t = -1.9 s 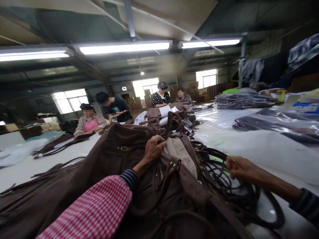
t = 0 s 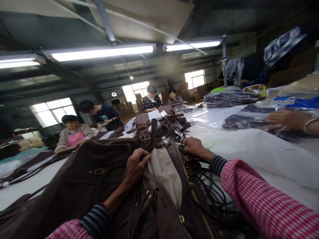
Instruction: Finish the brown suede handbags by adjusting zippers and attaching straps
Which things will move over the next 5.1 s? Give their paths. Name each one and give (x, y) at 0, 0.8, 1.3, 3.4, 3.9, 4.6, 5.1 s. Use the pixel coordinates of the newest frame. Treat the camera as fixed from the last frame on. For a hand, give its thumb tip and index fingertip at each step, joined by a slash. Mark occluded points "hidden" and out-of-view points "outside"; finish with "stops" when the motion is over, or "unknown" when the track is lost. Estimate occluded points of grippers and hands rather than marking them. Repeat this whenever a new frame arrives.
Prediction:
brown suede handbag: (132, 196) (132, 202) (130, 201) hidden hidden (134, 184) (135, 196)
bundle of dark brown straps: (224, 192) (222, 190) (227, 196) (242, 156) stops

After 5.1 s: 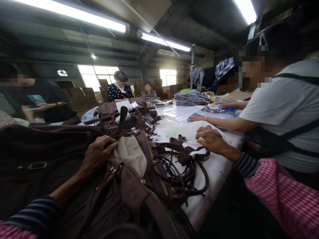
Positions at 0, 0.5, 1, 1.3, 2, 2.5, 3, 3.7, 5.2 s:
right hand: (199, 141)/(197, 143) (189, 148)/(188, 151) (184, 157)/(187, 159) (187, 162)/(190, 163) (193, 160)/(193, 163) (199, 166)/(198, 169) (197, 169)/(195, 170) (198, 158)/(198, 161) (189, 153)/(188, 152)

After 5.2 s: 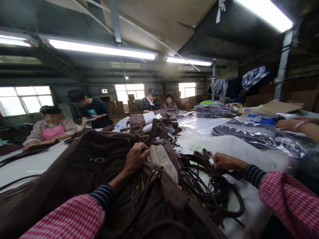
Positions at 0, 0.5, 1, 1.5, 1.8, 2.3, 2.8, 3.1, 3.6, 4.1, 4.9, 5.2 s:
brown suede handbag: (130, 189) (129, 189) (129, 189) (130, 189) (130, 190) (136, 197) (138, 193) (139, 192) (139, 191) (140, 191) (135, 188) (134, 188)
bundle of dark brown straps: (209, 183) (209, 183) (209, 183) (207, 182) (204, 181) (205, 184) (185, 180) stops
left hand: (148, 150)/(147, 152) (149, 149)/(148, 151) (149, 148)/(147, 151) (149, 149)/(148, 151) (149, 149)/(148, 151) (147, 150)/(147, 153) (144, 152)/(146, 153) (143, 152)/(146, 153) (144, 152)/(146, 154) (149, 154)/(147, 155) (144, 152)/(138, 144) (145, 148)/(141, 144)
right hand: (217, 167)/(217, 167) (228, 167)/(226, 167) (240, 190)/(250, 200) (226, 181)/(223, 182) (218, 176)/(216, 179) (202, 158)/(201, 157) (158, 151)/(159, 152) (157, 151)/(157, 151) (155, 151)/(156, 151) (154, 150)/(155, 154) (145, 153)/(145, 153) (147, 150)/(149, 152)

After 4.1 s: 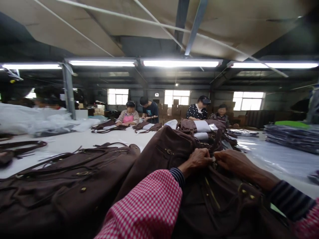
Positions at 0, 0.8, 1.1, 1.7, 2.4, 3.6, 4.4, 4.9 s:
left hand: (212, 161)/(210, 161) (211, 157)/(205, 147) (215, 154)/(209, 148) (219, 159)/(218, 159) (221, 157)/(218, 159) (219, 156)/(217, 159) (218, 160)/(217, 161) (218, 159)/(217, 161)
right hand: (221, 160)/(221, 164) (212, 159)/(210, 159) (215, 157)/(216, 159) (218, 158)/(218, 159) (248, 162)/(251, 165) (216, 154)/(220, 155) (214, 158)/(219, 161) (215, 156)/(220, 161)

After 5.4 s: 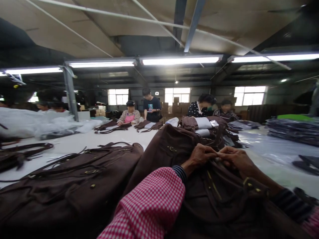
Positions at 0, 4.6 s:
brown suede handbag: (202, 187) (195, 177)
left hand: (219, 156)/(218, 156) (217, 135)/(212, 141)

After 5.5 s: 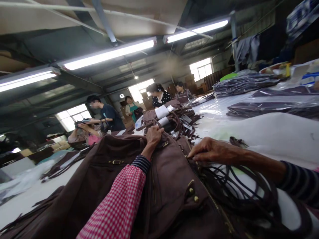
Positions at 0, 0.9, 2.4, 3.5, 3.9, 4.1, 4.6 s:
brown suede handbag: (150, 187) (151, 180) (149, 194) stops
left hand: (162, 128)/(160, 133) (164, 130)/(162, 132) (201, 187)/(196, 172) stops
right hand: (192, 160)/(188, 162) (191, 170)/(186, 168) (195, 173)/(189, 167) stops

